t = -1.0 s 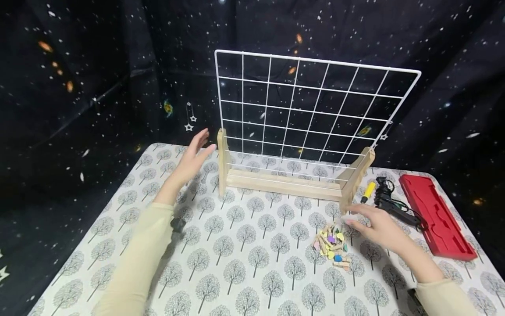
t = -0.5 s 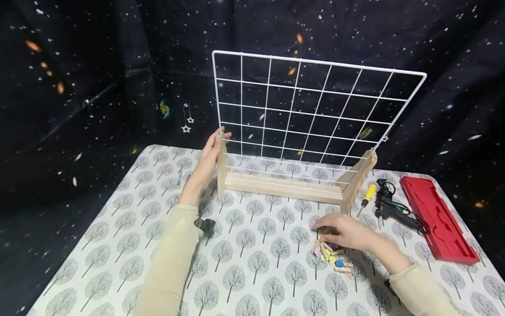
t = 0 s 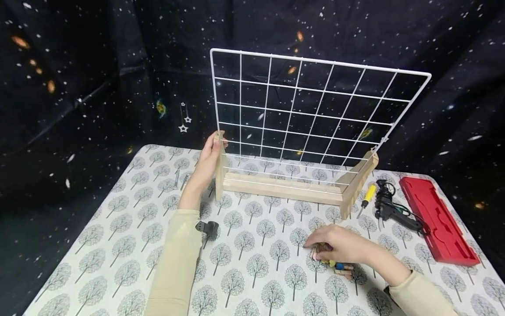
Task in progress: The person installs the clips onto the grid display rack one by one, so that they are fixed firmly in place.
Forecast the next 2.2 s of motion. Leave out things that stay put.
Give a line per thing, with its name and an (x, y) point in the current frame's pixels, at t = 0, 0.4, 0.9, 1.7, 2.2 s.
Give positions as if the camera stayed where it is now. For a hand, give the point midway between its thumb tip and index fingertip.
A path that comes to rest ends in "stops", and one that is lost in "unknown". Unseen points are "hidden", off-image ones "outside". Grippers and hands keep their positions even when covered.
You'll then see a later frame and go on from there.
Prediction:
pink heart wooden clip: (315, 255) (314, 260) (306, 229) (247, 101) (217, 39)
right hand: (305, 249) (305, 256) (299, 226) (239, 105) (214, 38)

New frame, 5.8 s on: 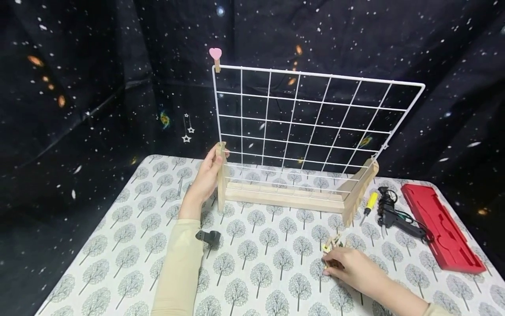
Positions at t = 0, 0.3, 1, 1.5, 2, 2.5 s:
pale yellow heart wooden clip: hidden hidden (312, 237) (274, 170) (258, 76) (239, 52)
right hand: (318, 263) (318, 262) (308, 235) (273, 172) (252, 72) (235, 49)

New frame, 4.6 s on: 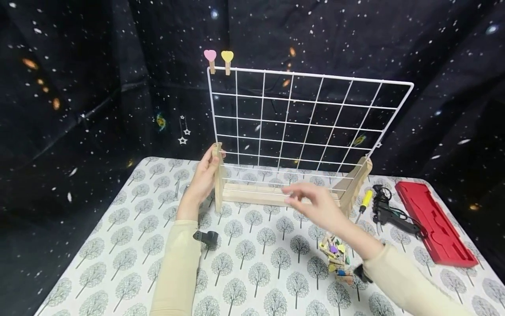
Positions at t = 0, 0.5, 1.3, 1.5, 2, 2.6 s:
bright yellow heart wooden clip: hidden hidden (321, 243) (318, 240) (290, 174) (257, 56)
right hand: (281, 195) (320, 243) (316, 241) (312, 237) (285, 175) (250, 59)

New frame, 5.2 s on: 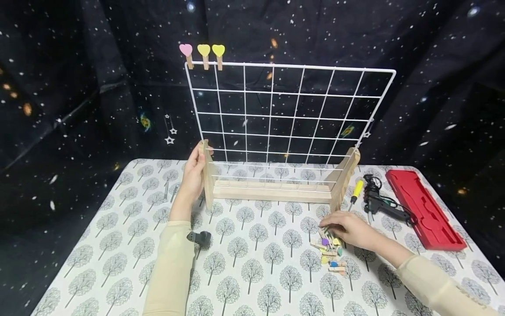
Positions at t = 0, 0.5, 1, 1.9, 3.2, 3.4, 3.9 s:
dark green heart wooden clip: (324, 231) (323, 232) (305, 206) (245, 72) (238, 55) stops
right hand: (320, 225) (317, 230) (299, 205) (242, 70) (234, 54) stops

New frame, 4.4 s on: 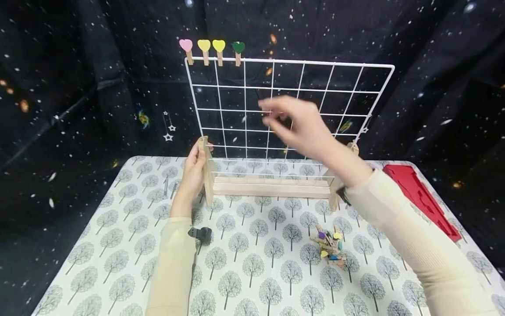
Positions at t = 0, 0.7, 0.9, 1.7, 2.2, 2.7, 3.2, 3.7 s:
pale yellow heart wooden clip: (337, 235) (337, 235) (337, 235) (336, 235) (339, 232) (312, 193) (265, 96) (260, 47)

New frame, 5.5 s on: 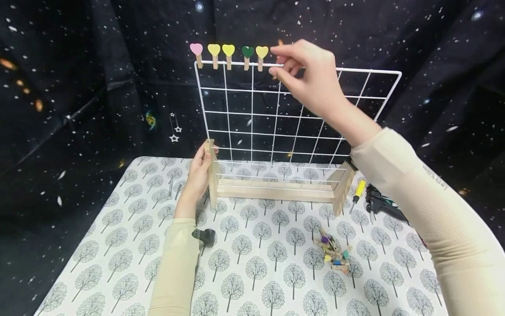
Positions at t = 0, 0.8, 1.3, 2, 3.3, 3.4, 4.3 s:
teal heart wooden clip: (346, 255) (346, 255) (346, 255) (348, 253) (294, 62) (291, 52) (277, 58)

